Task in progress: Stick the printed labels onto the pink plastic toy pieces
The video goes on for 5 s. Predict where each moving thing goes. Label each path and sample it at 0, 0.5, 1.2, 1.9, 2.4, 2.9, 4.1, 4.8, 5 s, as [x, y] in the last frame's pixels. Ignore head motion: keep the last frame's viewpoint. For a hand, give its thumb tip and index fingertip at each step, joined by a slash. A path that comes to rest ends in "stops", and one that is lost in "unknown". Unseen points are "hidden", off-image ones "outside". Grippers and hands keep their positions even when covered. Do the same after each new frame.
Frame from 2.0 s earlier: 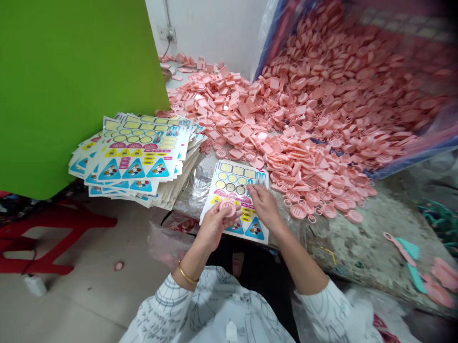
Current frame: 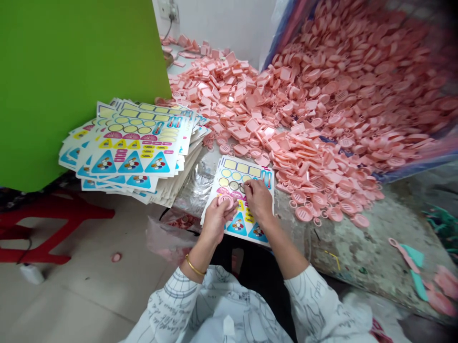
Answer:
round pink plastic toy piece: [225, 201] [226, 202] [226, 206] [227, 211] [230, 211] [230, 212] hidden hidden hidden
round pink plastic toy piece: hidden hidden hidden hidden hidden hidden [304, 212] [253, 239] [253, 238]
round pale sticker: [234, 185] [234, 185] [231, 199] [229, 210] [230, 211] [231, 212] hidden hidden hidden
small red-handled sticker tool: hidden hidden [253, 192] [249, 201] [249, 202] [250, 202] [313, 223] [288, 225] [276, 229]
left hand: [232, 200]/[230, 199] [232, 199]/[230, 198] [227, 197]/[231, 196] [218, 195]/[231, 200] [223, 197]/[234, 201] [235, 205]/[234, 204] unknown
right hand: [247, 185]/[243, 187] [243, 186]/[244, 190] [238, 196]/[246, 197] [235, 206]/[242, 206] [235, 207]/[244, 207] [235, 207]/[244, 207] [310, 222]/[307, 214] [279, 227]/[270, 220] [270, 229]/[265, 222]

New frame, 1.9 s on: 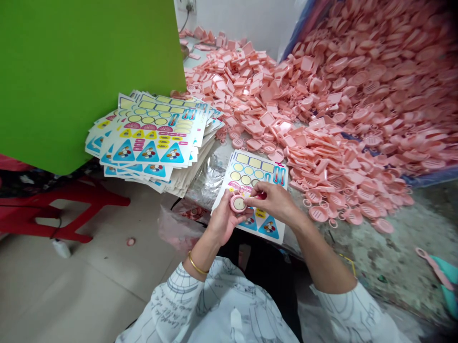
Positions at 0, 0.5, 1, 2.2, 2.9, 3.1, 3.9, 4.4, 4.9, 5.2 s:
round pink plastic toy piece: hidden hidden hidden [318, 211] [263, 233] [263, 232] [254, 208] [253, 206] [253, 208] [253, 209]
round pale sticker: [258, 183] [258, 183] [258, 183] [258, 183] [258, 183] [258, 183] [258, 183] [258, 183] [260, 181] [263, 193]
small red-handled sticker tool: [260, 195] [260, 196] [261, 196] [327, 223] [301, 221] [287, 225] hidden hidden [276, 179] [289, 193]
left hand: [230, 187]/[242, 193] [234, 190]/[244, 194] [246, 198]/[245, 198] unknown
right hand: [246, 200]/[253, 199] [246, 200]/[254, 201] [246, 200]/[255, 201] [324, 221]/[321, 213] [292, 223]/[282, 215] [282, 224]/[276, 217] [273, 186]/[269, 184] [270, 187]/[266, 186] [264, 177]/[270, 182] [269, 190]/[277, 193]

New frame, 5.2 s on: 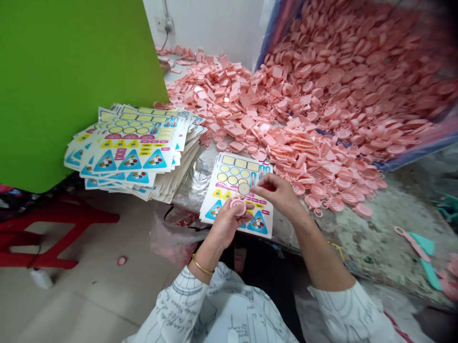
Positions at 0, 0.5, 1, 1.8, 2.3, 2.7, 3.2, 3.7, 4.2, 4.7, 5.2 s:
round pink plastic toy piece: [238, 207] [238, 217] [238, 217] [178, 231] hidden hidden hidden hidden hidden hidden hidden
square pink plastic toy piece: hidden hidden hidden hidden hidden hidden hidden hidden hidden [253, 204] [219, 193]
colorful printed sticker sheet: [239, 193] [239, 193] [239, 193] [239, 193] [239, 193] [238, 194] [243, 188] [107, 108] [126, 148] stops
round pale sticker: [244, 189] [240, 216] [238, 218] hidden hidden hidden hidden hidden hidden hidden hidden
small red-handled sticker tool: [268, 187] [264, 209] [261, 211] [280, 225] [289, 214] [273, 203] [295, 211] [301, 173] [320, 174] [271, 188] [270, 203]
left hand: [245, 205]/[243, 202] [228, 202]/[245, 210] [230, 202]/[244, 209] [189, 225]/[186, 225] [180, 219]/[175, 216] [223, 220]/[221, 201] [207, 191]/[199, 181] [30, 43]/[71, 79] [192, 192]/[195, 183] [258, 195]/[260, 191] [226, 193]/[226, 188]
right hand: [250, 186]/[258, 188] [248, 213]/[257, 214] [246, 214]/[255, 214] [264, 222]/[269, 221] [278, 208]/[277, 208] [262, 199]/[269, 195] [282, 202]/[281, 202] [298, 175]/[297, 168] [311, 172]/[311, 171] [265, 190]/[261, 191] [257, 198]/[253, 197]

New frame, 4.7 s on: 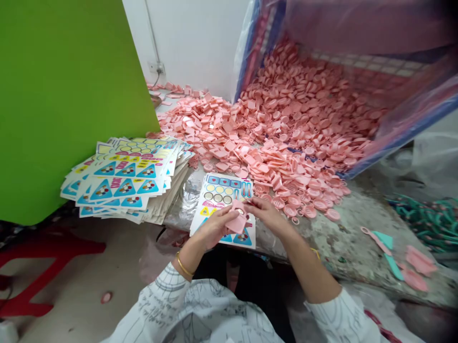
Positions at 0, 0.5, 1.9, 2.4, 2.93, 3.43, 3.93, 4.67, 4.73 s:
square pink plastic toy piece: [237, 218] [207, 211] [211, 206] stops
blue rectangular heart sticker: [214, 180] [214, 180] [214, 180] [214, 180] [214, 180] [214, 180] [214, 180] [225, 155] [226, 152]
small red-handled sticker tool: [250, 203] [251, 216] hidden hidden hidden hidden hidden hidden hidden
left hand: [239, 210]/[242, 207] [213, 210]/[213, 206] [214, 201]/[213, 197] [215, 203]/[215, 198] [215, 203]/[215, 198] [215, 203]/[215, 199] [215, 204]/[215, 198] [216, 202]/[215, 198] [215, 199]/[216, 197]
right hand: [245, 205]/[243, 207] [239, 212]/[238, 212] [224, 180]/[224, 181] [224, 183]/[223, 183] [221, 181]/[224, 184] [225, 170]/[230, 176] [222, 182]/[224, 185] unknown

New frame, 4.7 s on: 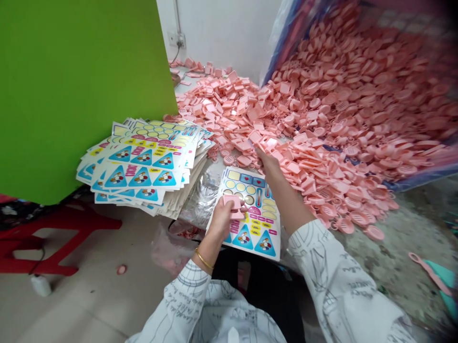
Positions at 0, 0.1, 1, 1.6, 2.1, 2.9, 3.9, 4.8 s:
square pink plastic toy piece: [233, 207] [233, 206] [236, 214] [237, 216] [187, 226] hidden hidden hidden
square pink plastic toy piece: hidden hidden hidden hidden hidden [280, 213] [244, 203] [245, 203]
blue rectangular heart sticker: [252, 148] [254, 145] [236, 208] [236, 210] [185, 221] hidden hidden hidden
small red-handled sticker tool: hidden hidden [259, 214] [258, 216] [291, 224] [304, 223] hidden [275, 185]
left hand: [237, 202]/[236, 197] [236, 199]/[237, 197] [220, 196]/[239, 202] [238, 204]/[240, 204] [199, 222]/[191, 217] [200, 230]/[207, 232] [247, 201]/[246, 196] [244, 195]/[248, 194]

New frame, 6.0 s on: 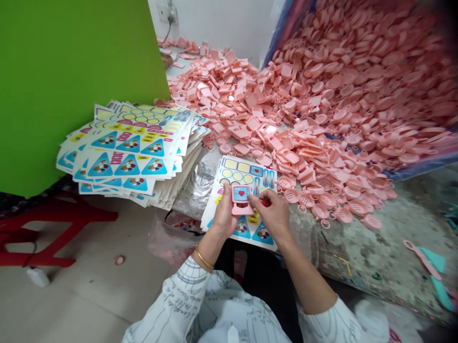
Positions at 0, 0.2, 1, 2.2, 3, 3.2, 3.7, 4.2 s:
square pink plastic toy piece: hidden hidden hidden hidden [254, 223] [259, 190] [254, 189] [254, 188]
small red-handled sticker tool: [265, 201] [265, 201] [266, 203] hidden [274, 190] [270, 174] [269, 177] hidden
left hand: [228, 181]/[246, 185] [233, 182]/[244, 187] [240, 186]/[243, 191] [174, 219]/[173, 219] [263, 220]/[263, 216] [263, 191]/[262, 188] [258, 187]/[255, 182] [259, 188]/[257, 183]
right hand: [250, 195]/[259, 204] [250, 195]/[259, 204] [250, 198]/[260, 206] [294, 161]/[294, 155] [267, 190]/[257, 195] [272, 175]/[268, 173] [270, 175]/[266, 175] [263, 171]/[268, 173]

